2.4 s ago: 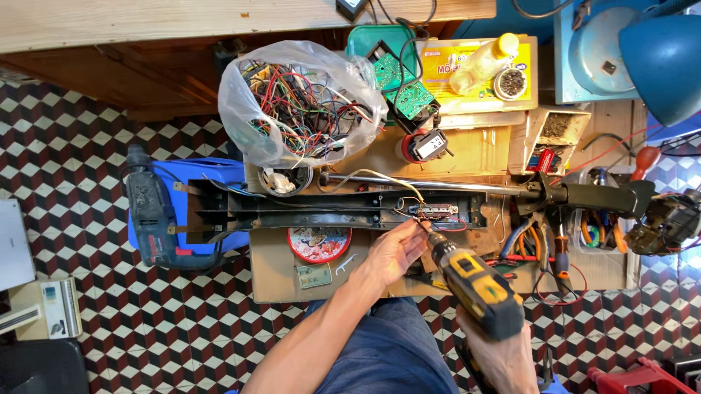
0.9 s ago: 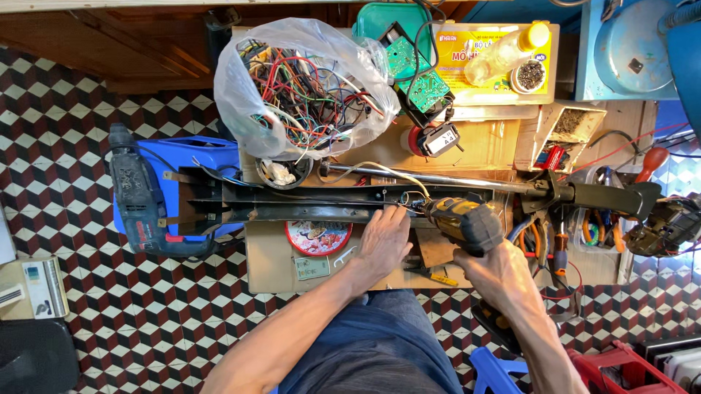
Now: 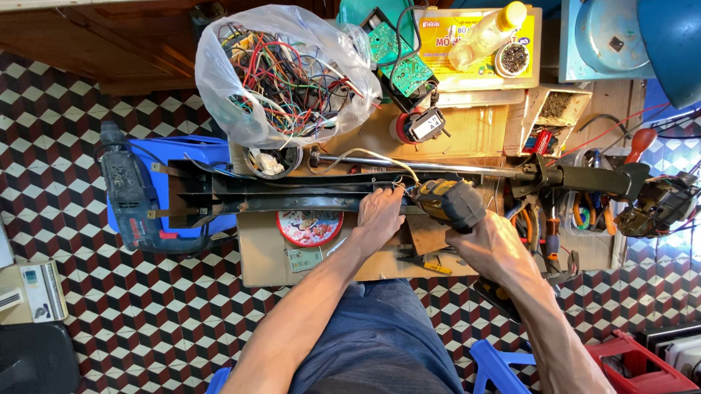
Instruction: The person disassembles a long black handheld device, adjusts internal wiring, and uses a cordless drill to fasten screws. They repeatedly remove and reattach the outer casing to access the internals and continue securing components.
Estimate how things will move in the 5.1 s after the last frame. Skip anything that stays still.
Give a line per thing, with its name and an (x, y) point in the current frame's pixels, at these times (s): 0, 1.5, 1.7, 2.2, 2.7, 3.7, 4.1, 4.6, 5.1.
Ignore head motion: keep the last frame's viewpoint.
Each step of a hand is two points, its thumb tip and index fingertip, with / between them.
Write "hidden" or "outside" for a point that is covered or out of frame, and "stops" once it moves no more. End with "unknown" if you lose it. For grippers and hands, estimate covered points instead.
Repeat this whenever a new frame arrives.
yellow and black cordless drill: (451, 206) (442, 189) (443, 189) (442, 187) (441, 184) (432, 184) (444, 195) (597, 271) (554, 223)
long black fan column housing: (320, 194) (317, 190) (317, 190) (318, 191) (317, 191) (316, 193) (316, 191) (321, 185) (333, 180)
left hand: (402, 220)/(401, 192) (403, 216)/(401, 192) (404, 216)/(401, 191) (404, 216)/(401, 190) (404, 217)/(400, 192) (403, 218)/(398, 190) (403, 219)/(400, 193) (398, 215)/(396, 182) (374, 247)/(358, 225)
right hand: (452, 238)/(463, 234) (436, 221)/(451, 213) (436, 221)/(451, 210) (434, 218)/(451, 209) (435, 216)/(455, 209) (427, 216)/(452, 199) (463, 222)/(473, 215) (572, 283)/(580, 261) (541, 237)/(533, 227)

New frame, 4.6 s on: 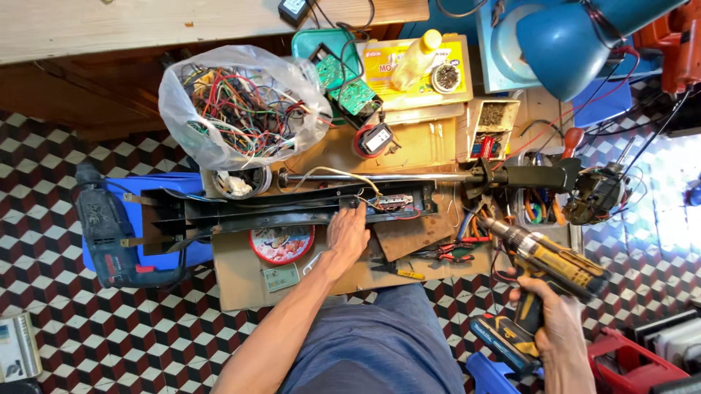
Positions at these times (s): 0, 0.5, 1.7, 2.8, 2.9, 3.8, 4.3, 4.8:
yellow and black cordless drill: (548, 268) (516, 231) (504, 214) (489, 225) stops
long black fan column housing: (294, 210) (301, 204) (297, 207) (254, 230) (255, 231) (294, 239) stops
left hand: (368, 233)/(363, 203) (344, 263)/(328, 244) (210, 226)/(218, 224) (139, 255)/(168, 222) (154, 251)/(176, 222) (235, 227)/(238, 241) (236, 222)/(243, 263) (235, 225)/(237, 248)
right hand: (523, 280)/(529, 259) (502, 244)/(495, 236) (457, 204)/(457, 203) (424, 219)/(416, 217) (426, 220)/(419, 217) (437, 199)/(429, 211) (434, 209)/(429, 226) (419, 227)/(427, 213)

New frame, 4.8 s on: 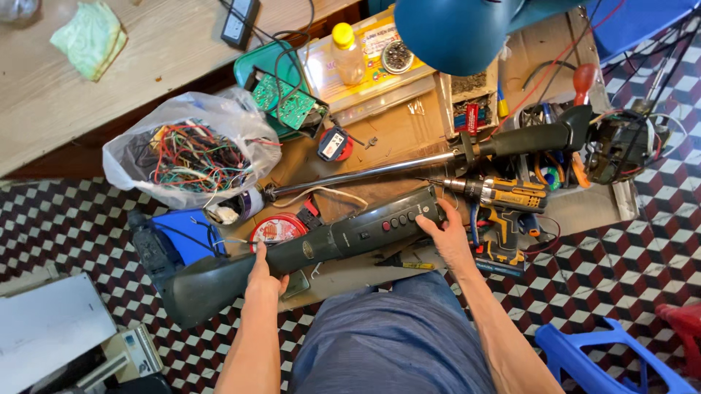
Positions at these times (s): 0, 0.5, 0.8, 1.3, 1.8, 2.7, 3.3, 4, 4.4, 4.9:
left hand: (258, 241)/(269, 259) (256, 245)/(263, 268) (252, 246)/(263, 266) (256, 244)/(265, 265) (287, 261)/(292, 275) (384, 225)/(368, 202) (390, 224)/(366, 201) (400, 221)/(373, 198) (406, 219)/(379, 195) (406, 221)/(381, 194)
right hand: (421, 219)/(435, 199) (414, 218)/(438, 198) (415, 217)/(439, 198) (417, 213)/(441, 198) (438, 206)/(439, 195) (440, 211)/(435, 198) stops

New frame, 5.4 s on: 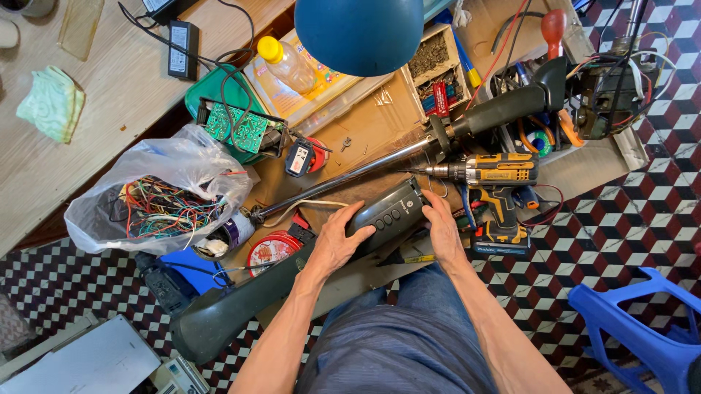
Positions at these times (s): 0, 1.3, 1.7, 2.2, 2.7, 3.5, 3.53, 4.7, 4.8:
yellow and black cordless drill: (497, 175) (497, 175) (497, 175) (497, 175) (497, 175) (503, 188) (505, 190) (448, 249) (449, 247)
long black fan column housing: (306, 265) (299, 283) (302, 250) (306, 263) (304, 252) (304, 254) (303, 254) (301, 263) (301, 263)
left hand: (373, 231)/(361, 203) (307, 302)/(295, 293) (310, 272)/(303, 268) (370, 233)/(362, 213) (394, 221)/(388, 191) (399, 226)/(391, 199) (399, 225)/(391, 200) (405, 222)/(392, 210) (405, 222)/(392, 210)
right hand: (428, 209)/(422, 192) (407, 211)/(406, 180) (426, 194)/(423, 180) (429, 196)/(436, 182) (450, 202)/(458, 186) (495, 214)/(508, 209) (497, 215)/(511, 211) (452, 268)/(470, 240) (452, 267)/(469, 241)

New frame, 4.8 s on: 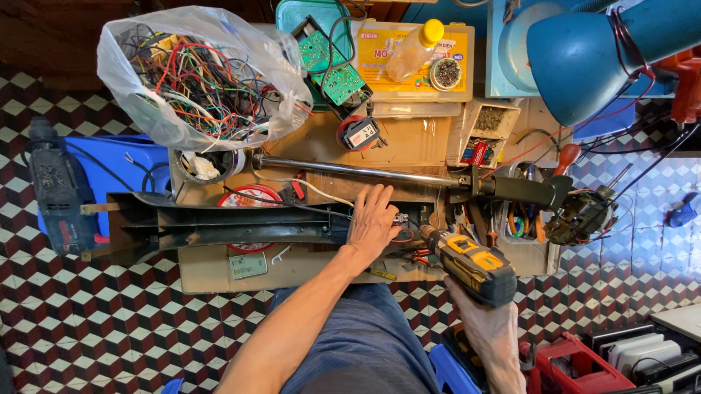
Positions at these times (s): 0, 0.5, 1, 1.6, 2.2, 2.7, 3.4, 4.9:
yellow and black cordless drill: (475, 268) (470, 265) (473, 263) (469, 262) (445, 246) stops
right hand: (450, 285)/(463, 267) (447, 282)/(460, 269) (449, 280)/(460, 268) (446, 279)/(459, 268) (434, 265)/(452, 253) (431, 261)/(445, 248) stops

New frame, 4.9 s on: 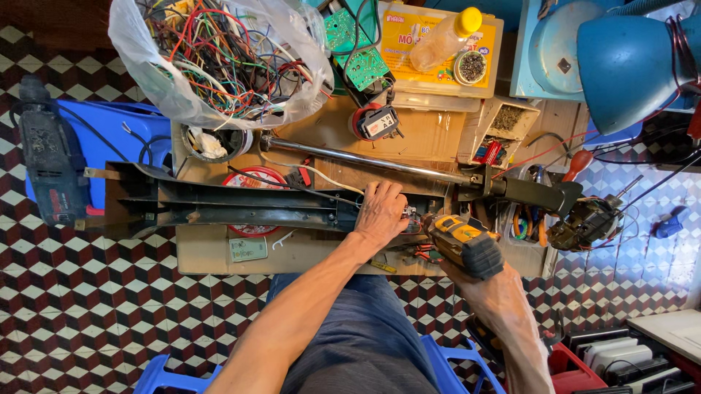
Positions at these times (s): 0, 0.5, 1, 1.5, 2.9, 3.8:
yellow and black cordless drill: (467, 245) (468, 243) (470, 242) (469, 242) (584, 309) (487, 226)
long black fan column housing: (277, 208) (277, 207) (277, 206) (277, 206) (276, 194) (294, 190)
left hand: (407, 223)/(401, 208) (407, 224)/(402, 208) (408, 224)/(403, 207) (407, 224)/(402, 207) (409, 222)/(407, 197) (267, 205)/(257, 202)
right hand: (444, 264)/(459, 247) (443, 263)/(455, 243) (439, 264)/(454, 243) (438, 258)/(451, 233) (553, 304)/(557, 297) (483, 239)/(487, 242)

